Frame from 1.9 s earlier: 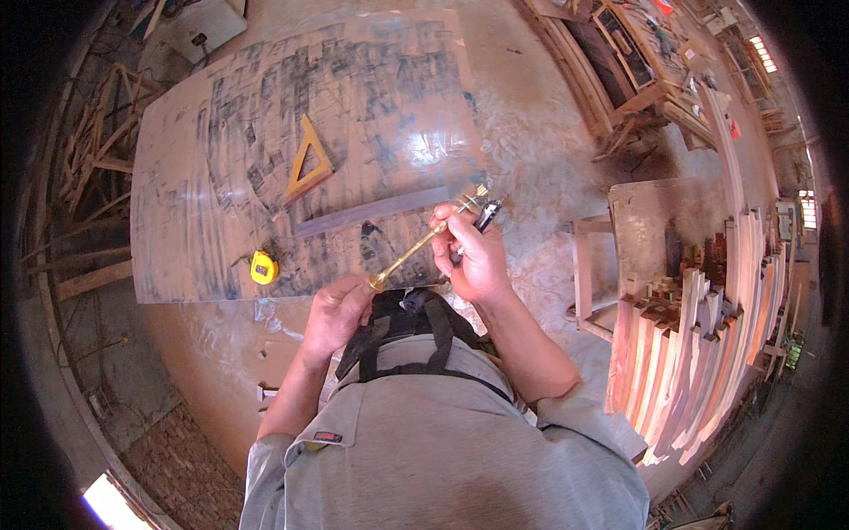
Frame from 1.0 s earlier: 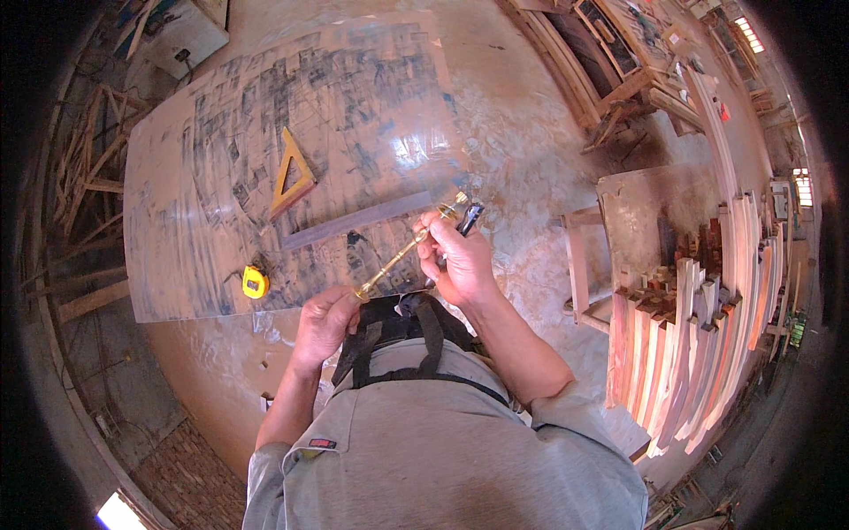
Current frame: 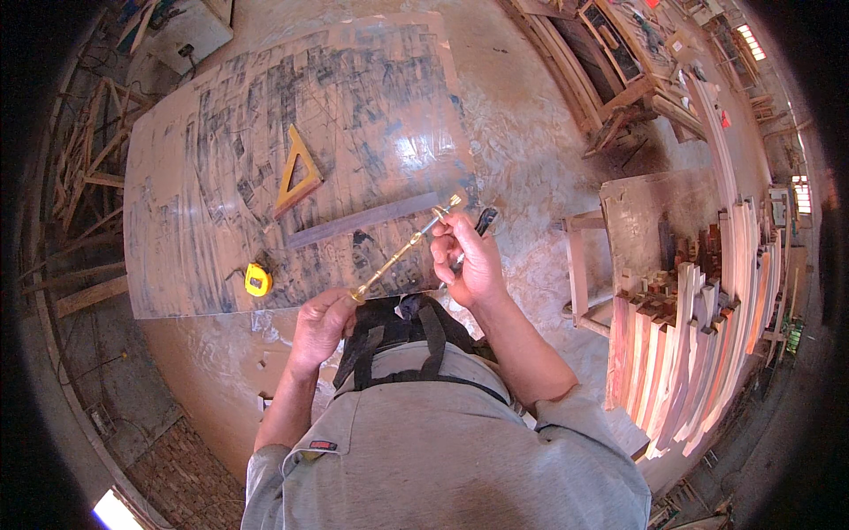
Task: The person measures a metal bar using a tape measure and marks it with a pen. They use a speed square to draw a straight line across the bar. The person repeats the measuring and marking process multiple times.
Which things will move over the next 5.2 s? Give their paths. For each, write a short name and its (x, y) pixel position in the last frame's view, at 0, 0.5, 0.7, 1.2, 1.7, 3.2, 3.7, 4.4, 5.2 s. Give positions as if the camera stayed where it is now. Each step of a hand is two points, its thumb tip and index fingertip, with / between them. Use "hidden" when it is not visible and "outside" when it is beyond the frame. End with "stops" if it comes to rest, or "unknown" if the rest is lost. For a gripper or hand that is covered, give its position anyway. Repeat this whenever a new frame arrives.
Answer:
brass threaded rod with fittings: (405, 249) (406, 248) (405, 248) (395, 253) (387, 250) (380, 244) (383, 250) (375, 248) (375, 248)
black marker pen: (483, 223) (477, 219) (471, 221) (483, 213) (463, 223) (444, 228) (443, 238) (466, 235) (463, 235)
left hand: (349, 297)/(356, 312) (350, 295)/(359, 306) (350, 294)/(359, 304) (337, 291)/(342, 301) (334, 275)/(335, 275) (337, 267)/(333, 265) (343, 269)/(339, 268) (324, 281)/(320, 268) (268, 282)/(251, 264)
right hand: (458, 215)/(442, 223) (449, 219)/(439, 221) (447, 224)/(436, 221) (453, 219)/(448, 211) (440, 231)/(437, 227) (427, 232)/(429, 231) (430, 242)/(433, 241) (451, 236)/(452, 244) (453, 234)/(453, 249)

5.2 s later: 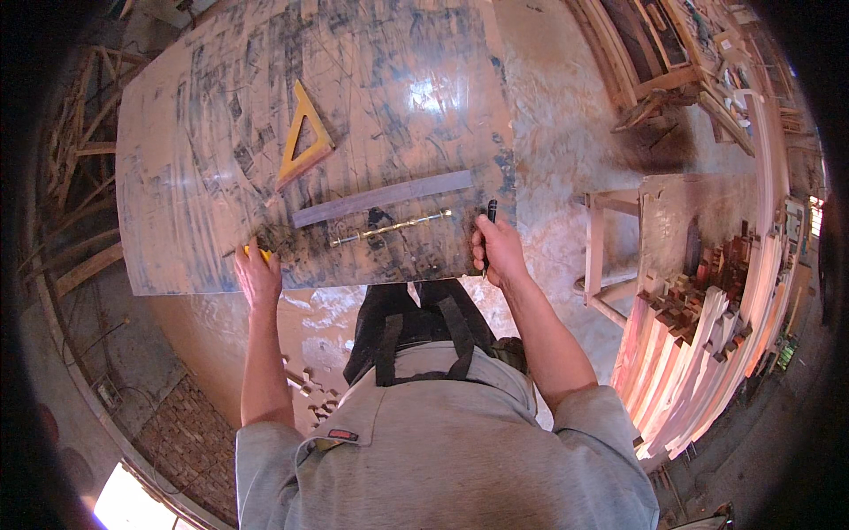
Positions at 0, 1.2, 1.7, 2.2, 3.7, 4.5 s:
black marker pen: (491, 217) (491, 233) (490, 237) (498, 230) (414, 252) (362, 247)
yellow triangular speed square: (305, 138) (305, 138) (297, 137) (301, 198) stops
yellow tape measure: (260, 253) (293, 265) stops
left hand: (271, 257)/(251, 238) (303, 179)/(294, 161) (310, 178)/(303, 164) (308, 245)/(305, 234) (306, 240)/(306, 230) (311, 241)/(311, 229)
right hand: (479, 215)/(478, 232) (479, 233)/(480, 241) (477, 238)/(479, 245) (485, 214)/(468, 228) (383, 251)/(385, 239) (343, 252)/(344, 232)

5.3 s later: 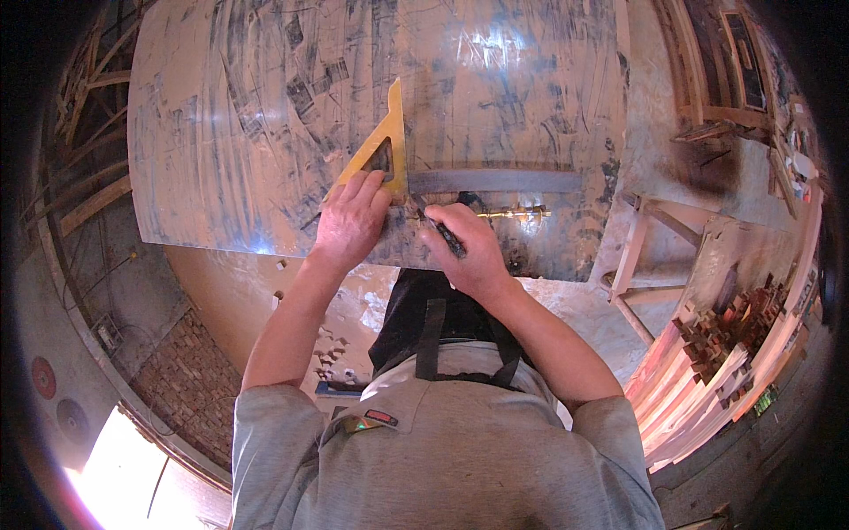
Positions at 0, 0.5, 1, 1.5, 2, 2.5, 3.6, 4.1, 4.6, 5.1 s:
black marker pen: (446, 235) (446, 241) (544, 241) (562, 261) (588, 245) (557, 224) (558, 222) (561, 224) (565, 218) (598, 250)
yellow triangular speed square: (381, 152) (381, 152) (295, 146) (446, 151) (331, 118) (271, 167) (278, 183) (278, 183) (292, 160) (503, 149)
left hand: (378, 209)/(381, 195) (379, 210)/(381, 196) (314, 198)/(312, 186) (438, 211)/(442, 198) (354, 170)/(349, 157) (293, 193)/(281, 186) (368, 240)/(352, 212) (353, 223)/(333, 201) (313, 202)/(302, 197) (481, 201)/(479, 191)
right hand: (423, 236)/(429, 212) (425, 242)/(429, 218) (527, 243)/(530, 225) (544, 255)/(551, 242) (567, 242)/(561, 248) (554, 213)/(555, 230) (560, 239)/(563, 251) (546, 236)/(575, 209) (555, 229)/(567, 219) (582, 248)/(580, 240)

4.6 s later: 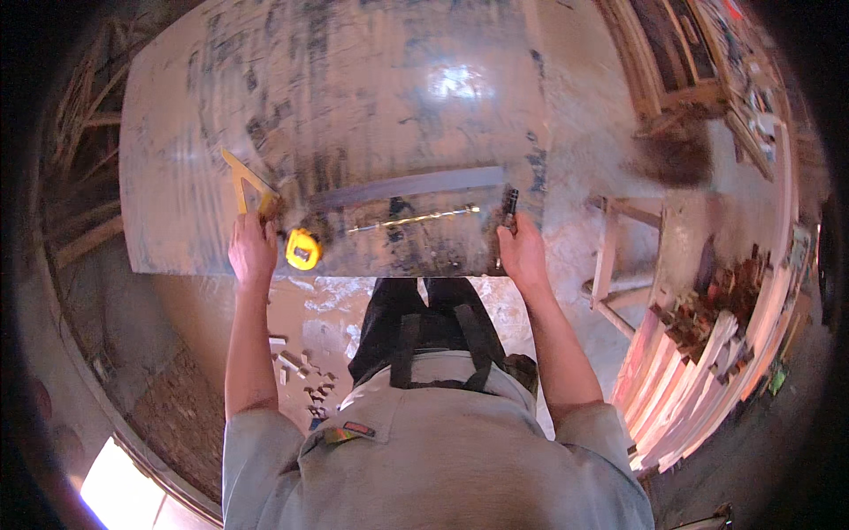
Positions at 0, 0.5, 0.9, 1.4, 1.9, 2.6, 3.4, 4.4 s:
black marker pen: (508, 219) (538, 240) (532, 245) (506, 227) (500, 223) (499, 220) (525, 227) (498, 221)
yellow triangular speed square: (249, 189) (422, 157) (435, 152) (433, 152) (435, 152) (437, 152) (434, 152) (239, 225)
left hand: (270, 226)/(261, 223) (412, 209)/(409, 199) (422, 203)/(420, 193) (419, 204)/(418, 194) (422, 203)/(420, 195) (420, 206)/(420, 195) (416, 204)/(417, 192) (310, 247)/(295, 229)
right hand: (497, 229)/(509, 219) (517, 238)/(516, 232) (515, 228)/(514, 221) (486, 212)/(488, 204) (479, 211)/(484, 201) (476, 208)/(479, 199) (508, 216)/(505, 217) (489, 216)/(503, 237)

